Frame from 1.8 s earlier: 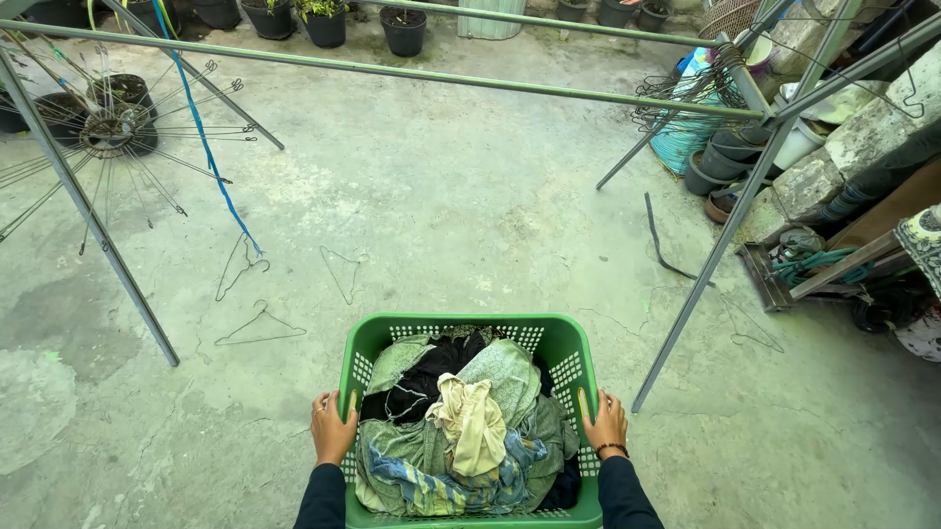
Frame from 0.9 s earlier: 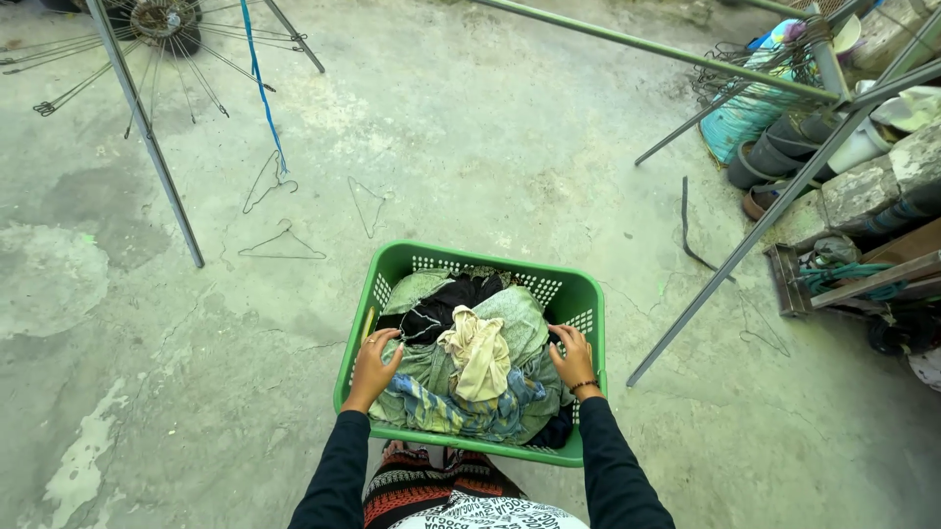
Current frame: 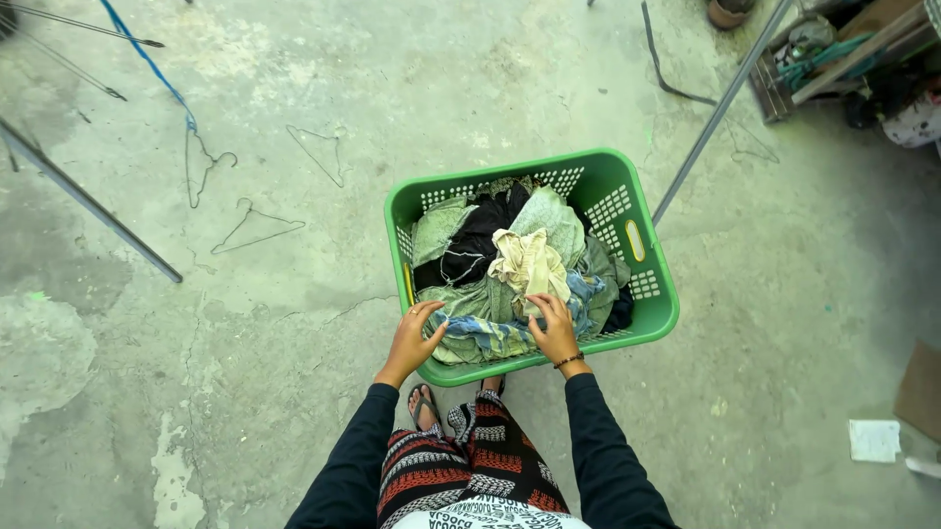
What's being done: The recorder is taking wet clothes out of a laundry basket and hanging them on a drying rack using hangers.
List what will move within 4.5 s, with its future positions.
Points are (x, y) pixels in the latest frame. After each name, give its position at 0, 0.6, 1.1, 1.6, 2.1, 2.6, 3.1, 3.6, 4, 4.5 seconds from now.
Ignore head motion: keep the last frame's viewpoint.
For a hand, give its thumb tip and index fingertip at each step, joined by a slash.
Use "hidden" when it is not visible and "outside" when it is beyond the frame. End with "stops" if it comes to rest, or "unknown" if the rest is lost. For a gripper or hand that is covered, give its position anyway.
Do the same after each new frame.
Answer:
grey and black long-sleeved dress: (476, 241) (476, 241) (466, 256) (472, 217) (517, 180) (577, 218) (553, 255) (517, 238) (528, 226) (517, 247)
left hand: (446, 324)/(443, 304) (455, 270)/(447, 244) (460, 276)/(452, 261) (463, 217)/(453, 189) (525, 165)/(507, 138) (499, 258)/(490, 247) (532, 263)/(528, 207) (526, 235)/(531, 179) (472, 209)/(493, 175) (516, 230)/(483, 215)
right hand: (530, 317)/(527, 295) (509, 247)/(504, 229) (468, 253)/(468, 231) (482, 208)/(479, 178) (538, 172)/(552, 125) (660, 163)/(663, 147) (618, 233)/(631, 187) (526, 267)/(526, 240) (590, 200)/(596, 176) (541, 217)/(553, 180)

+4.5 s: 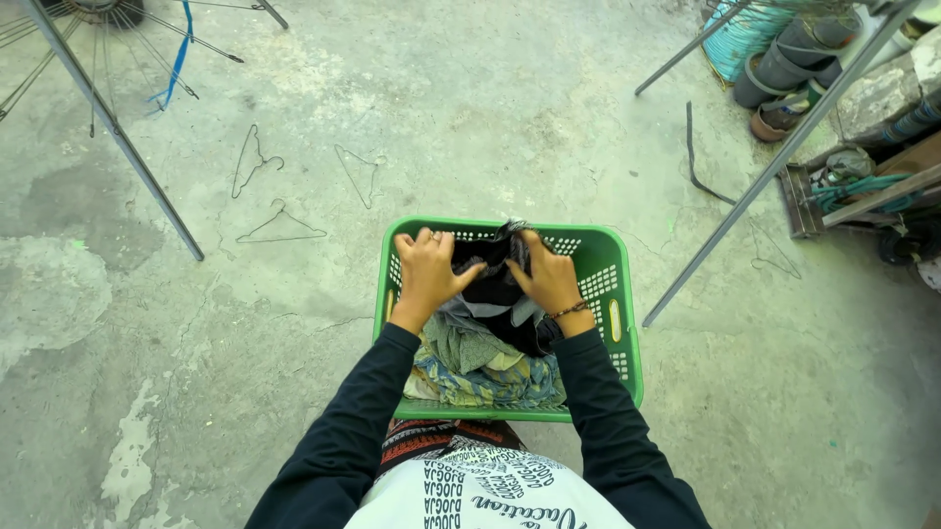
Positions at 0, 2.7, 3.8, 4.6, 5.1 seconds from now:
grey and black long-sleeved dress: (488, 287) hidden (494, 245) (478, 243) (484, 231)
dark wire hanger: hidden (461, 70) (628, 209) (543, 196) (549, 192)
right hand: (507, 261)/(525, 228) (465, 72)/(468, 50) (677, 239)/(660, 244) (581, 224)/(569, 225) (599, 229)/(584, 231)

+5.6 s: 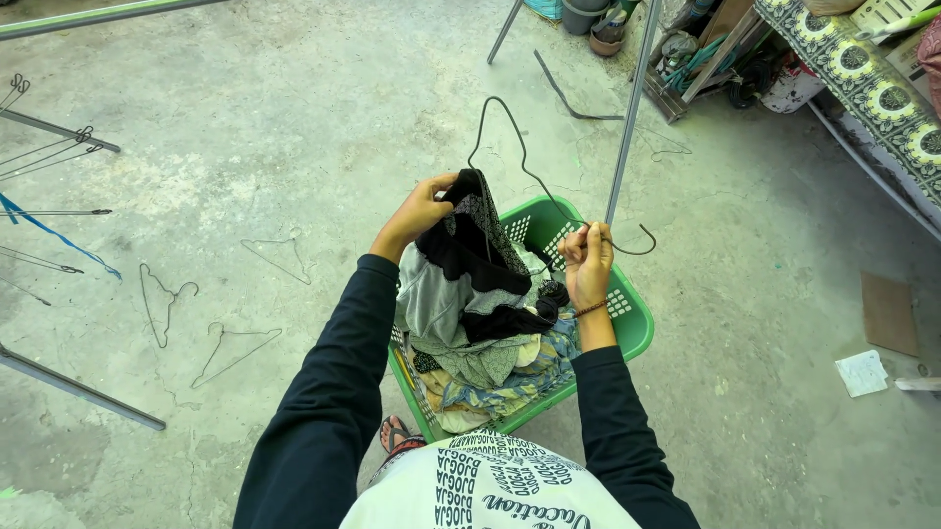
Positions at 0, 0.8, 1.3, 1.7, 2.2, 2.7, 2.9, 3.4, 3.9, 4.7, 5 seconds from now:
grey and black long-sleeved dress: (459, 272) (447, 276) (453, 289) (452, 298) (465, 304) (492, 282) (500, 273) (497, 274) (480, 280) (484, 286) (465, 278)
dark wire hanger: (537, 206) (480, 243) (483, 279) (485, 288) (499, 279) (532, 223) (549, 211) (548, 206) (528, 206) (501, 214) (445, 222)
left hand: (451, 208)/(466, 177) (425, 198)/(422, 170) (415, 190)/(420, 200) (424, 201)/(421, 203) (448, 205)/(440, 204) (439, 193)/(438, 171) (427, 180)/(446, 187) (426, 198)/(420, 192) (370, 182)/(372, 183) (435, 337)/(420, 312) (469, 345)/(456, 317)
right hand: (599, 225)/(584, 236) (515, 264)/(509, 275) (500, 292)/(496, 302) (497, 302)/(494, 306) (509, 285)/(505, 297) (554, 207)/(549, 226) (590, 196)/(587, 216) (603, 189)/(599, 203) (596, 182)/(590, 192) (514, 186)/(541, 125) (452, 186)/(477, 110)

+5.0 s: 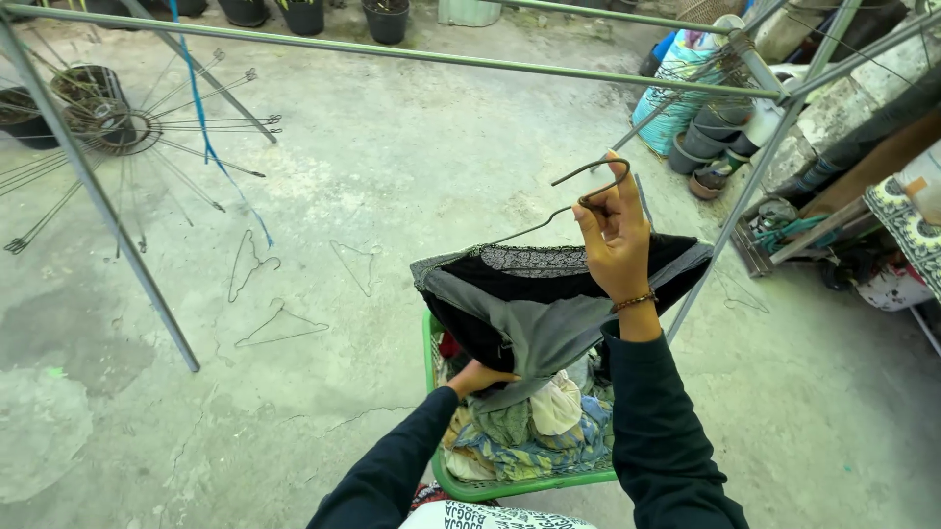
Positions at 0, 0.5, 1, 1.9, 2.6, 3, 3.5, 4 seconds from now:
grey and black long-sleeved dress: (544, 306) (423, 262) (217, 276) (100, 357) (195, 269) (237, 258) (221, 232) (180, 240)
dark wire hanger: (562, 232) (408, 160) (149, 161) (21, 217) (147, 137) (160, 142) (144, 135) (105, 129)
left hand: (518, 381)/(512, 353) (378, 288)/(396, 278) (170, 289)/(183, 267) outside (179, 301)/(184, 285) (233, 313)/(238, 299) (240, 276)/(248, 267) (217, 242)/(214, 216)
right hand: (576, 207)/(619, 152) (459, 131)/(525, 78) (190, 116)/(222, 41) (74, 168)/(86, 86) (204, 105)/(220, 47) (200, 126)/(187, 68) (176, 131)/(178, 83) (136, 115)/(120, 69)

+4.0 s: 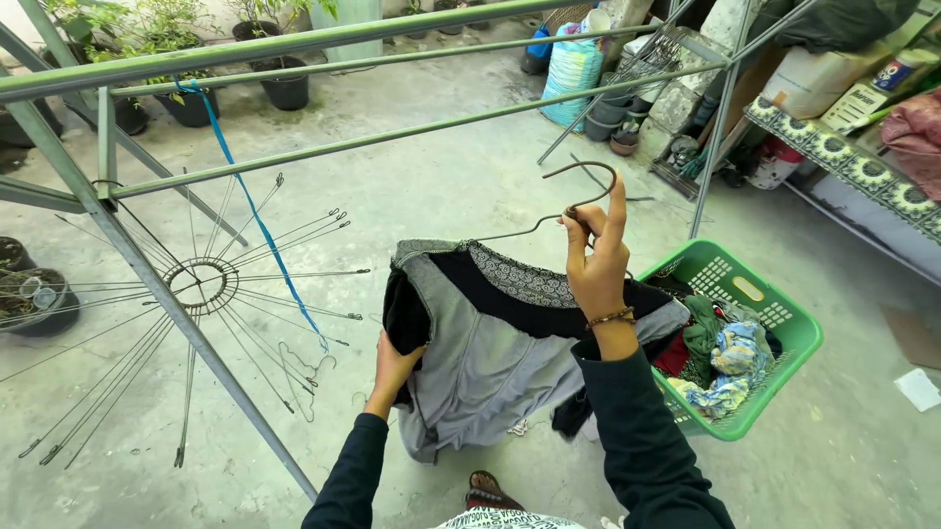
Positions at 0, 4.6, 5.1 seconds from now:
grey and black long-sleeved dress: (497, 341) (551, 354) (551, 354)
dark wire hanger: hidden (919, 90) (914, 340)
left hand: (425, 346)/(400, 324) (596, 386)/(591, 383) (704, 377)/(701, 359)
right hand: (572, 218)/(624, 174) (915, 73)/(896, 72) (911, 343)/(897, 338)

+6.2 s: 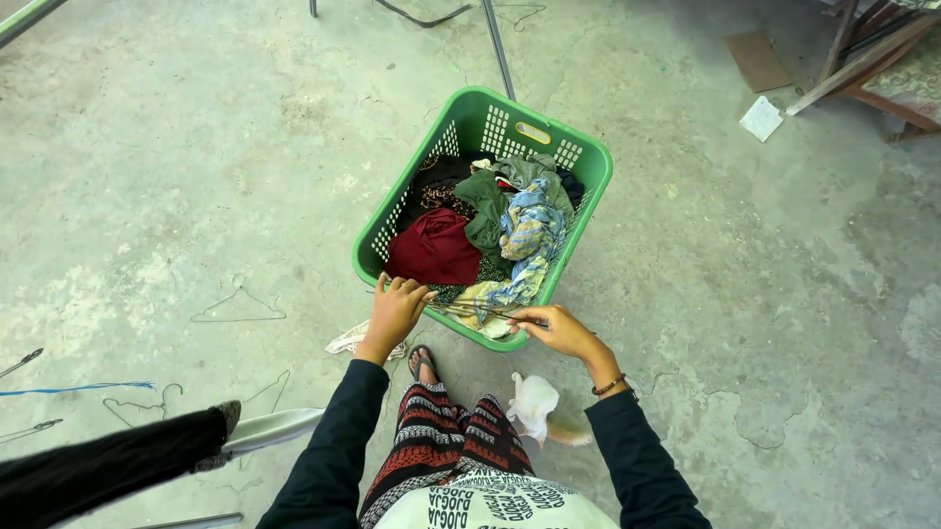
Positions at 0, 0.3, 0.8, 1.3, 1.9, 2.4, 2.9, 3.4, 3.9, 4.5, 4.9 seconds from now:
dark wire hanger: (485, 310) (489, 271) (549, 254) (559, 236) (522, 100) (497, 122) (560, 122) (607, 128) (621, 31) (551, 95) (527, 2)
dark green garment: (481, 206) (481, 206) (481, 206) (496, 190) (472, 126) (469, 159) (506, 163) (526, 141) (510, 68) (490, 156) (491, 153)
left hand: (432, 295)/(429, 289) (463, 262)/(459, 258) (473, 227)/(469, 203) (497, 204)/(489, 202) (460, 76)/(457, 83) (478, 147)/(475, 137) (530, 157)/(525, 138) (481, 61)/(493, 28) (441, 8)/outside (465, 142)/(465, 130) (500, 102)/(485, 98)
right hand: (518, 326)/(506, 316) (492, 269)/(482, 268) (549, 246)/(536, 251) (556, 228)/(544, 235) (503, 129)/(506, 110) (505, 152)/(497, 139) (552, 136)/(552, 127) (580, 125)/(584, 113) (594, 28)/(596, 11) (554, 105)/(544, 115) (566, 42)/(536, 48)

